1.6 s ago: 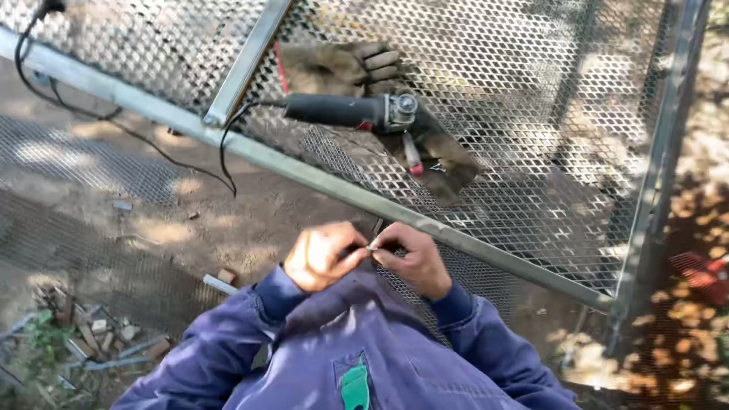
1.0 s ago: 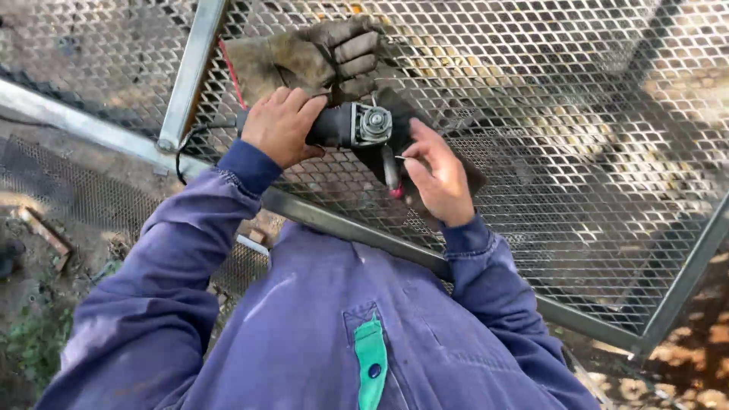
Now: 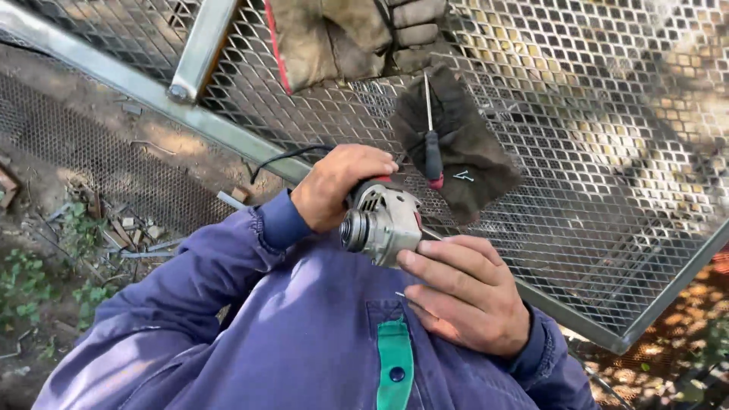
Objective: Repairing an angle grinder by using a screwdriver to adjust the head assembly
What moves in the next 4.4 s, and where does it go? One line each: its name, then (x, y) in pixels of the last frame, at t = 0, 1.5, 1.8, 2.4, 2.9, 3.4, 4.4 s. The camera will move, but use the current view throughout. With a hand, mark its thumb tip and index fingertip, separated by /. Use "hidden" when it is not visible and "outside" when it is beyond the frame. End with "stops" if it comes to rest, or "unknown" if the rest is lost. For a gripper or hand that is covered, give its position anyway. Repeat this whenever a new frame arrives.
angle grinder: (374, 211) (272, 154) (281, 160) (281, 147) (298, 141) (354, 172) (352, 165)
screwdriver with gray and red handle: (432, 134) (432, 134) (432, 134) (432, 134) (471, 140) (518, 239) (450, 208)
small silver screw: (401, 294) (376, 173) hidden hidden hidden hidden hidden
left hand: (378, 202)/(390, 173) (326, 234)/(336, 168) (333, 228)/(342, 161) (327, 212)/(336, 144) (275, 217)/(300, 47) (356, 197)/(388, 145) (351, 195)/(382, 149)
right hand: (405, 294)/(411, 292) (390, 170)/(395, 177) (377, 154)/(388, 169) (424, 162)/(456, 144) (479, 167)/(495, 155) (556, 299)/(557, 272) (457, 251)/(456, 210)

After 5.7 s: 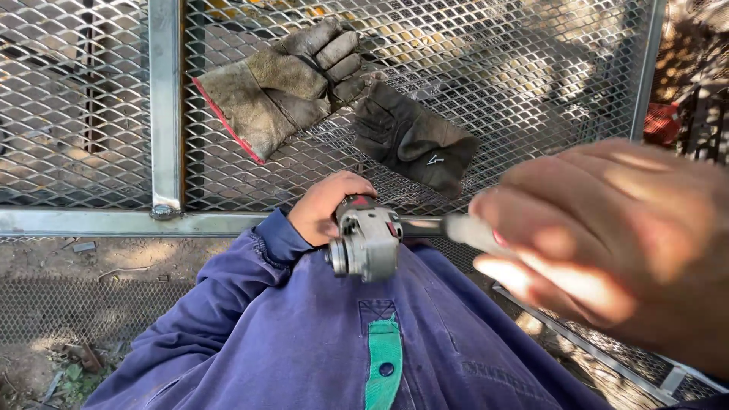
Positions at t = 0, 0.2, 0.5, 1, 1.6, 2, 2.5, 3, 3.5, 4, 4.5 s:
angle grinder: (363, 229) (369, 234) (363, 222) (347, 144) (351, 142) (345, 146) (340, 175) (343, 185) (335, 179) stops
screwdriver with gray and red handle: (465, 229) (488, 240) (495, 248) (483, 150) (457, 139) (457, 139) (457, 139) (457, 139) (457, 139) (464, 133) (475, 220)
small silver screw: hidden hidden hidden hidden (446, 159) (462, 172) (459, 191) (443, 197) (436, 232) (422, 225) (410, 218)
left hand: (364, 232)/(372, 195) (362, 234)/(372, 196) (367, 222)/(373, 188) (339, 194)/(333, 137) (347, 174)/(352, 129) (348, 178)/(357, 121) (344, 196)/(353, 158) (350, 212)/(360, 148) (442, 238)/(445, 220) (404, 226)/(398, 219) (404, 217)/(407, 211)
right hand: (482, 256)/(489, 207) (509, 275)/(563, 244) (533, 292)/(565, 258) (499, 176)/(514, 166) (450, 160)/(455, 158) (467, 174)/(469, 172) (465, 192)/(467, 192) (449, 202)/(450, 198) (436, 229)/(432, 225) (466, 161)/(480, 140) (495, 232)/(486, 215)

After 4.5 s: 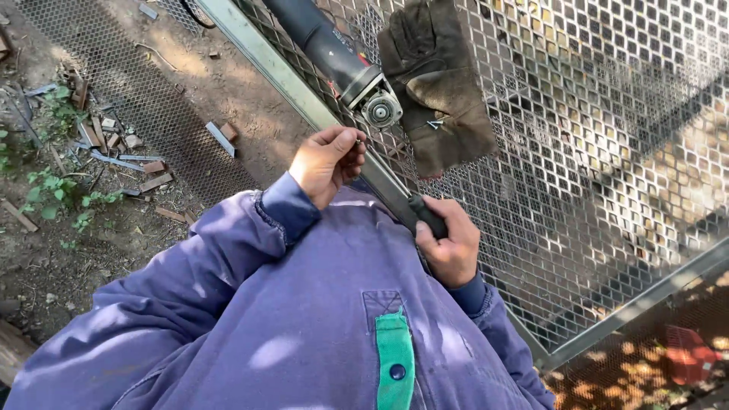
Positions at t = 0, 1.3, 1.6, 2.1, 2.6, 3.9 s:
screwdriver with gray and red handle: (412, 198) (403, 180) (400, 176) (401, 170) (405, 165) (405, 160)
small silver screw: (359, 141) (367, 129) (364, 121) hidden hidden hidden
left hand: (353, 132)/(362, 135) (362, 123)/(370, 128) (363, 118)/(368, 126) (380, 147)/(384, 151) (391, 145)/(397, 146) (395, 142)/(403, 148)
right hand: (418, 223)/(424, 198) (408, 202)/(415, 183) (404, 199)/(413, 179) (408, 189)/(412, 169) (425, 194)/(435, 175) (443, 181)/(421, 186)

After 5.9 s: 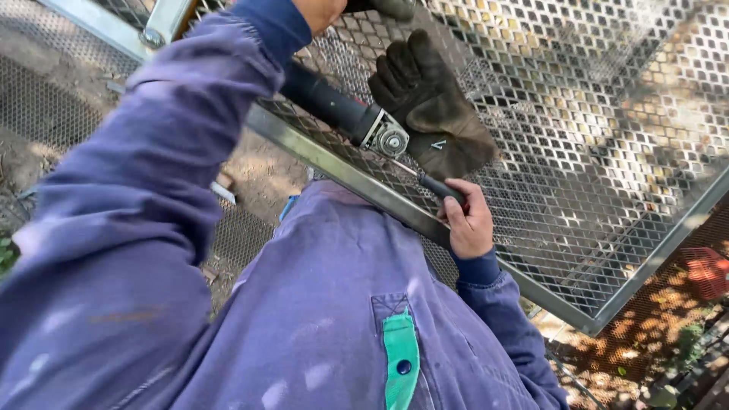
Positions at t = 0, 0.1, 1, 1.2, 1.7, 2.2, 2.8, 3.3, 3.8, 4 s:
tan work glove with red trim: hidden (349, 32) (322, 105) stops
right hand: (450, 195)/(448, 181) (450, 199)/(448, 182) (444, 203)/(457, 175) (452, 189)/(441, 188) (451, 180)/(442, 181) (433, 200)/(436, 188) (434, 189)/(431, 183) (438, 197)/(441, 178) (440, 199)/(439, 178) (440, 192)/(436, 186)

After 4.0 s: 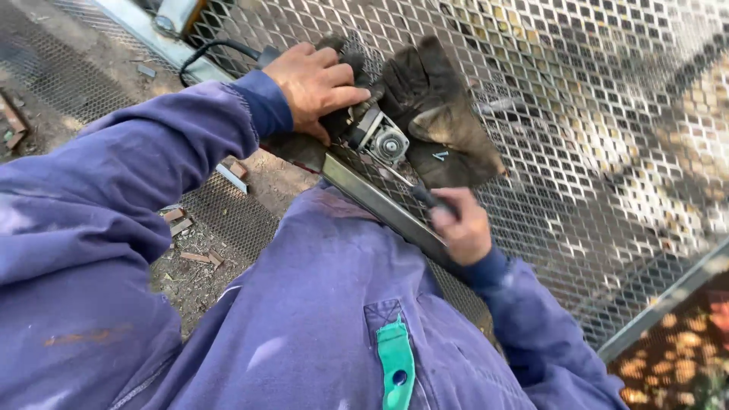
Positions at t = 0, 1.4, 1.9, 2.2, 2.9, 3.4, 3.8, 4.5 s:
angle grinder: (337, 106) (337, 101) (333, 100) (343, 105) (367, 107) stops
screwdriver with gray and red handle: (418, 191) (417, 188) (412, 182) (444, 183) (467, 129) (467, 129) (469, 126) (467, 161)
tan work glove with red trim: (317, 102) (317, 98) (314, 99) (320, 102) (305, 102) (291, 69) stops
small silver screw: (442, 154) (442, 154) (442, 154) (442, 154) (442, 156) (435, 140) (427, 123) (401, 105)
left hand: (324, 142)/(367, 88) (321, 141)/(365, 89) (323, 143)/(365, 89) (320, 140)/(368, 85) (322, 86)/(332, 71) (421, 143)/(433, 117) (427, 122)/(427, 112) (403, 101)/(403, 98)
right hand: (434, 202)/(431, 195) (424, 191)/(420, 189) (418, 193)/(418, 179) (458, 195)/(451, 178) (445, 158)/(448, 156) (440, 142)/(442, 141) (451, 148)/(476, 129) (501, 177)/(512, 158)

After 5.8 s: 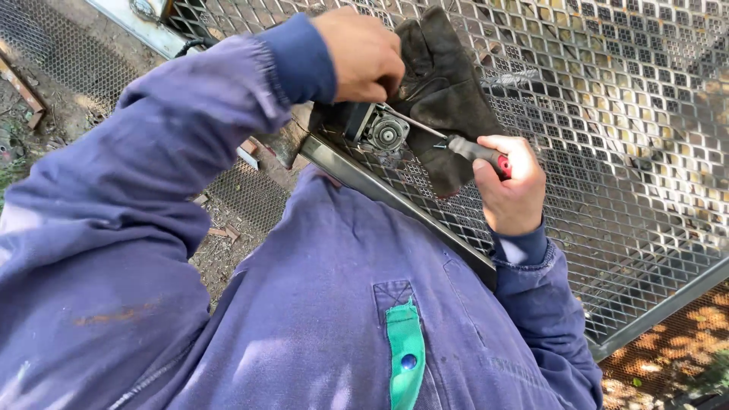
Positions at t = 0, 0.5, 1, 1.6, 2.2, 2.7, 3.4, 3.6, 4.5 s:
angle grinder: (344, 114) (323, 102) (318, 101) (318, 103) (329, 101) (329, 107) (314, 119) (309, 125) (313, 116)
screwdriver with gray and red handle: (456, 143) (452, 149) (456, 132) (458, 133) (457, 133) (451, 137) (455, 132) (462, 126) (457, 134)
tan work glove with red trim: (321, 112) (313, 93) (312, 101) (314, 101) (313, 101) (313, 103) (316, 108) stops
left hand: (378, 94)/(383, 91) (319, 134)/(342, 67) (323, 146)/(353, 73) (325, 146)/(354, 75) (327, 145)/(358, 74) (328, 145)/(358, 75) (328, 147)/(353, 81) stops
right hand: (484, 161)/(483, 141) (488, 160)/(475, 151) (487, 147)/(487, 133) (488, 159)/(496, 131) (498, 134)/(483, 154) (482, 142)/(479, 140) (469, 163)/(483, 133) (493, 136)/(485, 132) (475, 157)/(478, 136)

